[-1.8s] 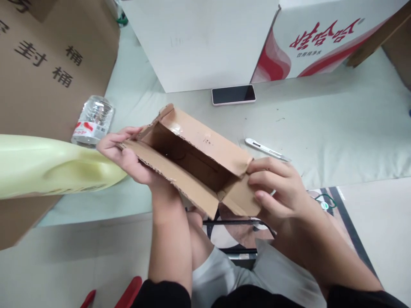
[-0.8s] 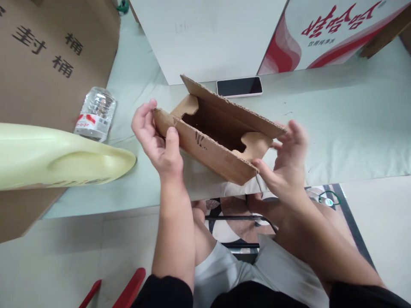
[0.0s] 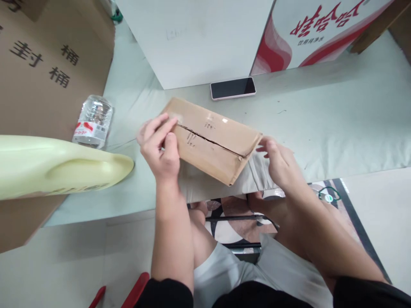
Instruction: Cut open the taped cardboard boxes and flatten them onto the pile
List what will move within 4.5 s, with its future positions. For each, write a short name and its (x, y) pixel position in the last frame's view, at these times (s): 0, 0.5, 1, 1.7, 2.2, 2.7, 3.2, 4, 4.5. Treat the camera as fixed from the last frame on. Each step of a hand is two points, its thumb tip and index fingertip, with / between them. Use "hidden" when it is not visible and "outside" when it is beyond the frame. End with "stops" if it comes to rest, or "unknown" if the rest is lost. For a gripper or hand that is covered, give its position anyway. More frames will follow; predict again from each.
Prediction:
small brown cardboard box: (209, 141) (253, 119) (243, 139) (231, 144) (237, 141) (242, 138) (243, 138) (243, 138) (247, 141)
white utility knife: (266, 139) (266, 139) (266, 139) (266, 139) (272, 130) (352, 188) (327, 192) (337, 190) (371, 197)
left hand: (168, 135)/(176, 121) (196, 133)/(213, 146) (214, 149)/(209, 157) (210, 144)/(210, 121) (215, 141)/(214, 120) (223, 147)/(221, 122) (224, 147)/(222, 124) stops
right hand: (266, 141)/(251, 139) (272, 180)/(275, 129) (262, 171)/(253, 141) (275, 150)/(262, 141) (274, 138)/(273, 136) (311, 172)/(294, 171) (289, 172)/(284, 174) (295, 172)/(288, 177) (325, 179)/(307, 189)

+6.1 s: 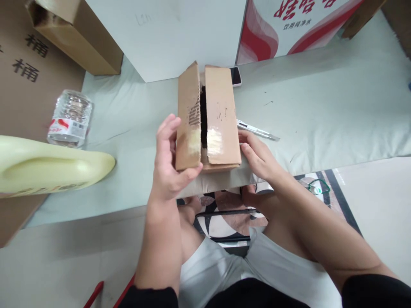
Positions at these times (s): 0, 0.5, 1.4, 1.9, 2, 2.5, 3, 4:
small brown cardboard box: (207, 120) (210, 151) (236, 179) (234, 179) (234, 179) (221, 165) (213, 148) (214, 128)
left hand: (202, 173)/(179, 121) (151, 134)/(155, 136) (196, 135)/(193, 138) (180, 144)/(192, 146) (180, 145)/(192, 149) (165, 128)/(176, 132) (146, 123)/(162, 134) (151, 126)/(176, 126)
right hand: (240, 144)/(233, 134) (290, 132)/(273, 116) (308, 141)/(271, 130) (279, 131)/(264, 119) (278, 131)/(264, 119) (283, 126)/(275, 114) (243, 150)/(248, 123) (214, 177)/(218, 161)

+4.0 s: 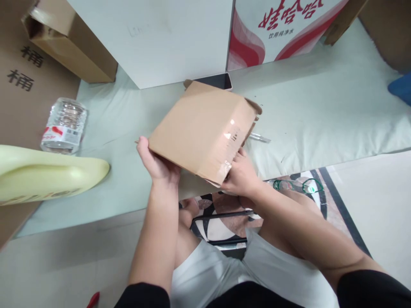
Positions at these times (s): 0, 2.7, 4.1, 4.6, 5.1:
small brown cardboard box: (204, 133) (202, 145) outside outside outside
left hand: (141, 132)/(167, 131) (81, 146)/(126, 127) (175, 129)/(193, 137) (169, 142)/(182, 150) (172, 135)/(186, 146)

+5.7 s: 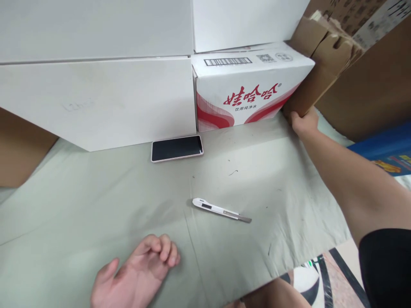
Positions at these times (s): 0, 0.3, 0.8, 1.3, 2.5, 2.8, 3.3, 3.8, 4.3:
small brown cardboard box: (324, 73) (319, 71) (326, 72) (329, 164) stops
small brown cardboard box: (22, 150) (22, 150) (22, 150) (22, 150) (45, 122) (64, 177) (157, 271) (177, 249) (139, 186)
left hand: (117, 258)/(148, 254) (119, 257)/(150, 254) (120, 263)/(157, 258) outside/(100, 303) unknown
right hand: (293, 114)/(299, 103) (295, 114)/(297, 103) (291, 114)/(305, 100) outside (1, 171)/outside outside outside outside/(225, 272) outside/(183, 269)

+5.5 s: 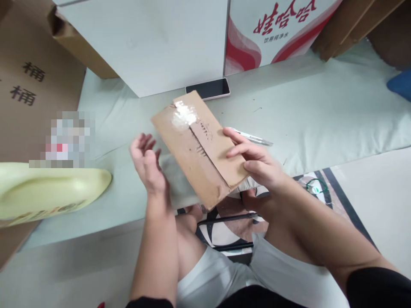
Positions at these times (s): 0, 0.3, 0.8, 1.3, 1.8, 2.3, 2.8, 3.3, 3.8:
small brown cardboard box: (200, 147) (197, 159) (207, 166) (222, 175) (224, 177) stops
white utility knife: (252, 138) (252, 138) (251, 125) (255, 134) (265, 158) (251, 163) (247, 165) (253, 170) (275, 172)
left hand: (152, 150)/(149, 139) (158, 145)/(152, 130) (168, 148)/(164, 135) (187, 154)/(182, 135) stops
right hand: (239, 161)/(228, 161) (244, 148)/(229, 141) (249, 127)/(249, 126) unknown

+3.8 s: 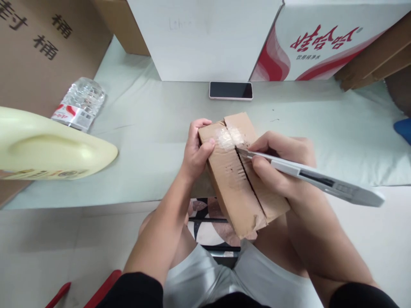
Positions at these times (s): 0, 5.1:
small brown cardboard box: (242, 175) (216, 144)
right hand: (255, 159)/(255, 163) (285, 145)/(269, 142)

